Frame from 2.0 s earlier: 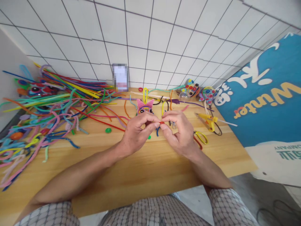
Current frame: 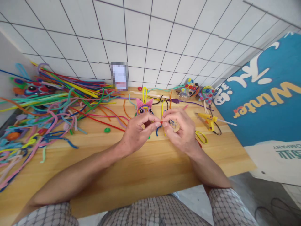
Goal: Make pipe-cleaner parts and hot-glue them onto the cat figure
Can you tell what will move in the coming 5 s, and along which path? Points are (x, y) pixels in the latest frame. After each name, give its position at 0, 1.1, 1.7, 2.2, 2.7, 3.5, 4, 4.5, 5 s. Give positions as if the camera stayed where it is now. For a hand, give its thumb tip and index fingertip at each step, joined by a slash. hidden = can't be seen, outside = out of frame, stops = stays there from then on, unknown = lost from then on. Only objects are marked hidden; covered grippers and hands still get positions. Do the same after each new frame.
small red button: (161, 122) (162, 122) (162, 122) (162, 121) (161, 121) (160, 120) (163, 123) (166, 130) (158, 140)
left hand: (161, 123)/(158, 126) (160, 123)/(158, 124) (160, 123)/(158, 124) (160, 123)/(158, 124) (160, 123)/(158, 126) (160, 123)/(158, 124) (163, 127)/(161, 128) (166, 132)/(164, 136) (153, 142)/(151, 145)
right hand: (165, 122)/(163, 123) (165, 123)/(162, 122) (165, 122)/(162, 122) (165, 122)/(162, 121) (164, 122)/(162, 123) (163, 122)/(160, 121) (165, 124)/(165, 129) (168, 131)/(169, 134) (159, 142)/(161, 144)

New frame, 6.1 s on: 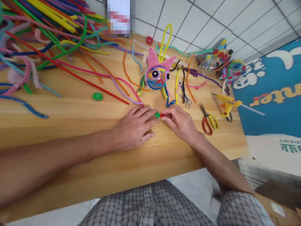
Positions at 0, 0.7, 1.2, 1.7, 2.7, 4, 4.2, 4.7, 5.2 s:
small red button: (162, 115) (158, 115) (156, 121) (173, 123) stops
yellow hot glue gun: (229, 104) (229, 104) (229, 104) (229, 104) (229, 107) (182, 114) stops
left hand: (152, 132)/(158, 120) (151, 130)/(156, 123) (149, 119)/(152, 118) (153, 127)/(157, 119) (150, 121)/(147, 119) (156, 143)/(159, 124) stops
right hand: (162, 118)/(162, 116) (159, 117)/(156, 115) (158, 123)/(158, 122) (209, 119)/(206, 119) (212, 116)/(220, 110) (178, 116)/(179, 109) stops

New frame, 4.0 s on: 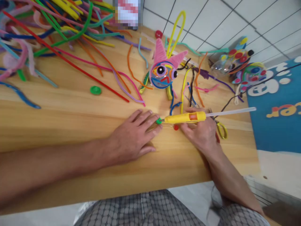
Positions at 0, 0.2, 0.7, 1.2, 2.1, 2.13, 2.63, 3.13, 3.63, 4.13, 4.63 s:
yellow hot glue gun: (187, 118) (189, 119) (190, 121) (189, 120) (191, 121) (191, 121) (191, 121) (193, 120) (300, 100) (240, 110) (239, 112)
right hand: (183, 120)/(184, 113) (182, 120)/(184, 112) (184, 121)/(185, 112) (184, 121)/(184, 113) (184, 121)/(184, 114) (184, 121)/(184, 114) (184, 121)/(184, 115) (185, 120)/(186, 114) (268, 105)/(264, 111) (234, 117)/(245, 118) (177, 129)/(176, 125)

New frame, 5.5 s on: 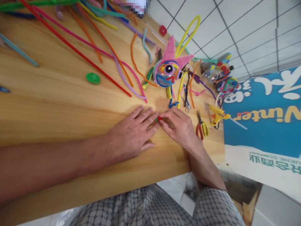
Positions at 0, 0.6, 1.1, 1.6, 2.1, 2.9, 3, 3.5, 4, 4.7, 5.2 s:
small red button: (159, 118) (159, 118) (159, 119) (163, 127) (163, 125) (162, 127) (162, 127) (161, 126) (161, 124) stops
left hand: (154, 142)/(160, 122) (154, 140)/(159, 123) (153, 125)/(154, 124) (168, 134)/(157, 133) (166, 130)/(157, 130) (164, 128)/(157, 130) (164, 128)/(157, 130) (162, 123)/(157, 131) (161, 126)/(157, 129) (167, 125)/(157, 126) (166, 121)/(157, 123)
right hand: (161, 120)/(159, 119) (161, 120)/(158, 118) (160, 121)/(157, 119) (164, 129)/(161, 126) (165, 129)/(163, 125) (163, 128)/(163, 126) (162, 128)/(162, 126) (164, 127)/(163, 125) (163, 129)/(165, 124) (163, 128)/(165, 123) (161, 128)/(164, 119)

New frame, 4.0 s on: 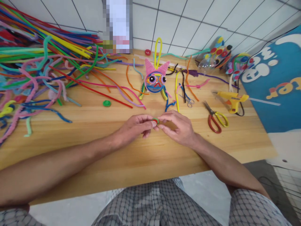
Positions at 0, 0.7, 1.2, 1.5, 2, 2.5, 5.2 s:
left hand: (157, 123)/(156, 127) (158, 121)/(155, 125) (156, 118)/(154, 122) (158, 120)/(155, 125) (160, 125)/(158, 125) (159, 125)/(157, 126) (155, 121)/(153, 122)

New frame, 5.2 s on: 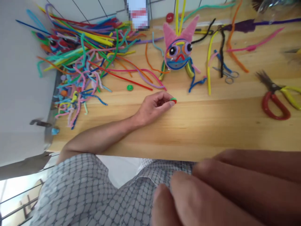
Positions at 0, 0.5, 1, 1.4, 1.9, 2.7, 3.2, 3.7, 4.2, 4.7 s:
small red button: (174, 102) (175, 102) (171, 98) (168, 98) (172, 92) (185, 98) (189, 63) (194, 21) (184, 38) (183, 41)
small green button: (173, 99) (174, 99) (169, 96) (166, 96) (170, 90) hidden hidden hidden hidden hidden
pipe-cleaner cat figure with pink ears: (178, 51) (178, 51) (178, 51) (178, 51) (178, 51) (178, 51) (178, 51) (176, 53) (176, 56) (175, 57)
left hand: (175, 102)/(173, 103) (177, 102)/(174, 104) (175, 99)/(169, 101) (171, 99)/(167, 101) (172, 93)/(168, 96) (194, 100)/(184, 102) (189, 100)/(180, 103) (181, 70)/(167, 36) (179, 69)/(174, 50) (178, 69)/(174, 51)

